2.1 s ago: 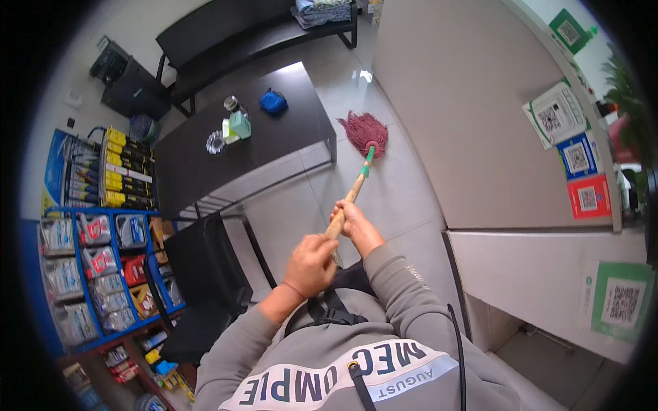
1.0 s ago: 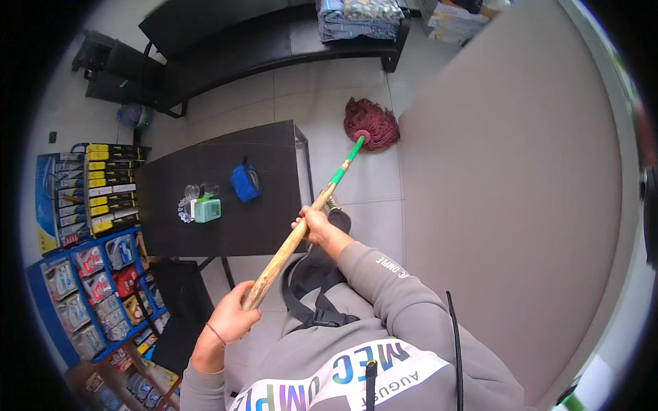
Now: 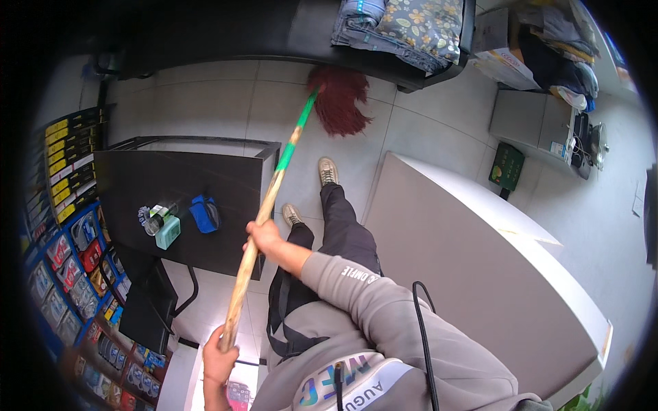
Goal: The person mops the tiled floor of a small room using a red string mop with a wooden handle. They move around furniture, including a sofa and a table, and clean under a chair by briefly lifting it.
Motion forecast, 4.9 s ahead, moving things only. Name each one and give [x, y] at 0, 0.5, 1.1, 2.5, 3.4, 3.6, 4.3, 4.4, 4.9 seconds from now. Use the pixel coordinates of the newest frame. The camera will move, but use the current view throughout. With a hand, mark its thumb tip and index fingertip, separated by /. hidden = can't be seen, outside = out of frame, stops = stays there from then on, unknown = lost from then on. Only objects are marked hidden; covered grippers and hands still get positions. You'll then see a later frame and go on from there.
red string mop with wooden handle: [270, 197] [337, 135] [342, 151] [253, 107] [287, 263] [295, 261] [202, 139] [177, 131] [163, 113]
left hand: [236, 352]/[229, 331] [332, 255]/[331, 253] [310, 253]/[307, 250] [340, 186]/[342, 188] [242, 378]/[247, 377] [250, 384]/[252, 374] [154, 331]/[128, 294] [132, 312]/[107, 277] unknown
right hand: [248, 225]/[252, 231] [330, 157]/[340, 158] [335, 169]/[336, 174] [261, 126]/[265, 126] [290, 240]/[290, 242] [286, 260]/[288, 262] [203, 145]/[204, 148] [177, 139]/[179, 143] [156, 130]/[156, 133]

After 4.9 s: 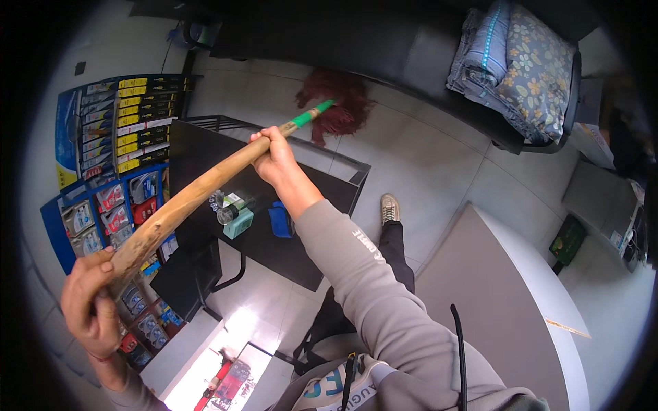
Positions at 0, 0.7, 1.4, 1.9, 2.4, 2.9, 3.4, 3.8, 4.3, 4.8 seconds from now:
red string mop with wooden handle: [287, 128] [410, 234] [384, 256] [434, 240] [383, 252] [463, 221] [459, 216] [307, 186] [289, 133] [380, 225]
left hand: [101, 289]/[107, 270] [210, 314]/[221, 307] [174, 351]/[169, 329] [324, 349]/[323, 331] [254, 350]/[252, 334] [334, 300]/[342, 276] [327, 280]/[331, 257] [147, 319]/[144, 310] [107, 234]/[106, 235] [226, 269]/[218, 255]
right hand: [263, 130]/[262, 133] [383, 215]/[379, 217] [352, 233]/[347, 232] [419, 223]/[419, 223] [363, 235]/[361, 234] [440, 212]/[441, 212] [436, 208]/[433, 211] [286, 183]/[287, 187] [265, 131]/[265, 134] [394, 189]/[387, 189]

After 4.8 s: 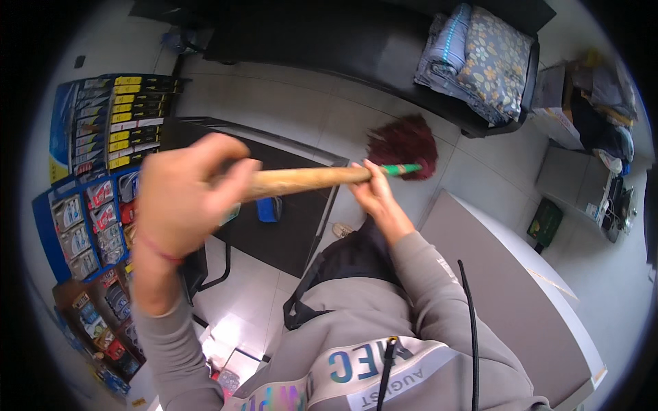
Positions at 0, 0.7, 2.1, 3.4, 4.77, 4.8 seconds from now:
red string mop with wooden handle: [355, 175] [283, 202] [224, 110] [274, 153] [289, 183] [290, 187]
left hand: [242, 165]/[235, 159] [212, 295]/[205, 294] [217, 201]/[202, 202] [413, 287]/[406, 274] [313, 348]/[305, 333] [313, 350]/[306, 335]
right hand: [366, 162]/[361, 164] [314, 166]/[316, 170] [253, 130]/[255, 131] [306, 168]/[312, 168] [325, 186]/[331, 185] [326, 188]/[332, 188]

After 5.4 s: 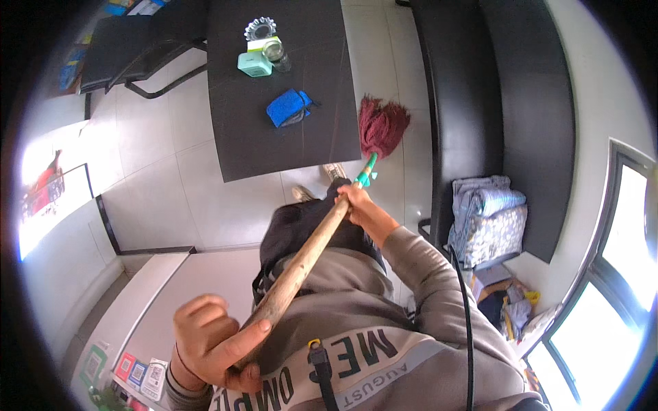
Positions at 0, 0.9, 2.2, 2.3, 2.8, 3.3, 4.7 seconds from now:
red string mop with wooden handle: [342, 203] [243, 238] [264, 261] [240, 259] [158, 255] [203, 268] [224, 250]
left hand: [259, 359]/[267, 325] [82, 313]/[87, 294] [163, 324]/[168, 327] [145, 319]/[150, 321] [71, 282]/[73, 280] [115, 287]/[116, 277] [132, 263]/[141, 253]
right hand: [339, 190]/[340, 194] [236, 205]/[235, 206] [283, 231]/[283, 233] [261, 228]/[263, 229] [165, 224]/[164, 227] [214, 241]/[215, 241] [219, 233]/[218, 234]

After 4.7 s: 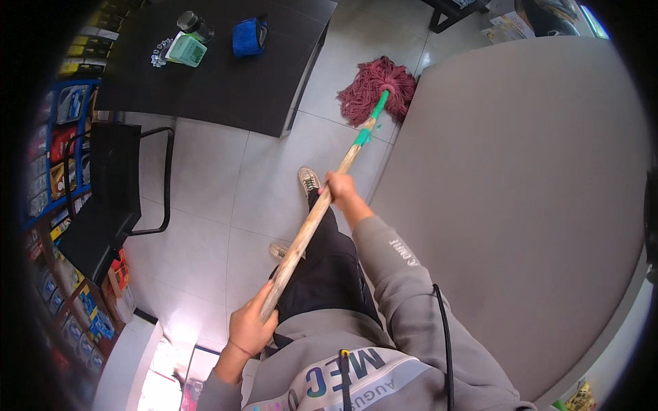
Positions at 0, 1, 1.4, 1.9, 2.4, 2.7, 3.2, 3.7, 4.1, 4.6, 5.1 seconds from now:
red string mop with wooden handle: [347, 162] [359, 137] [319, 116] [275, 221] [358, 117] [383, 133] [302, 257] [218, 345] [171, 363] [162, 386] [170, 398]
left hand: [272, 314]/[268, 284] [279, 288]/[282, 251] [231, 297]/[233, 254] outside/[177, 390] [229, 337]/[219, 289] [316, 296]/[319, 252] [223, 386]/[217, 369] outside outside outside outside
right hand: [325, 178]/[326, 181] [338, 144]/[338, 147] [288, 133]/[286, 138] [237, 247]/[241, 254] [323, 128]/[321, 135] [361, 142]/[363, 147] [291, 243]/[293, 247] [229, 304]/[232, 310] [188, 336]/[193, 340] [173, 360]/[179, 363] [178, 381]/[178, 380]

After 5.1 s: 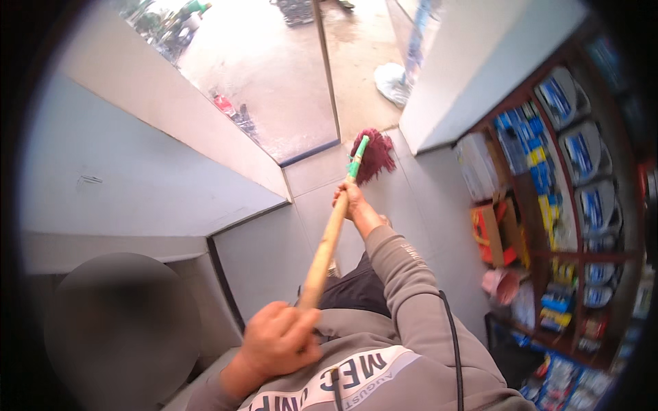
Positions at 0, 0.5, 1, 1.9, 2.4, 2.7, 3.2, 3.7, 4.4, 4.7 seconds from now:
red string mop with wooden handle: [350, 181] [346, 114] [357, 105] [372, 182] [370, 340] [371, 398] outside outside outside outside
left hand: [306, 334]/[315, 317] [364, 267]/[355, 270] [399, 229]/[389, 234] [394, 333]/[382, 336] outside outside outside outside outside outside
right hand: [340, 182]/[340, 186] [339, 131]/[341, 134] [357, 125]/[358, 128] [368, 203]/[370, 206] [357, 279]/[358, 286] [354, 350]/[356, 353] outside outside outside outside

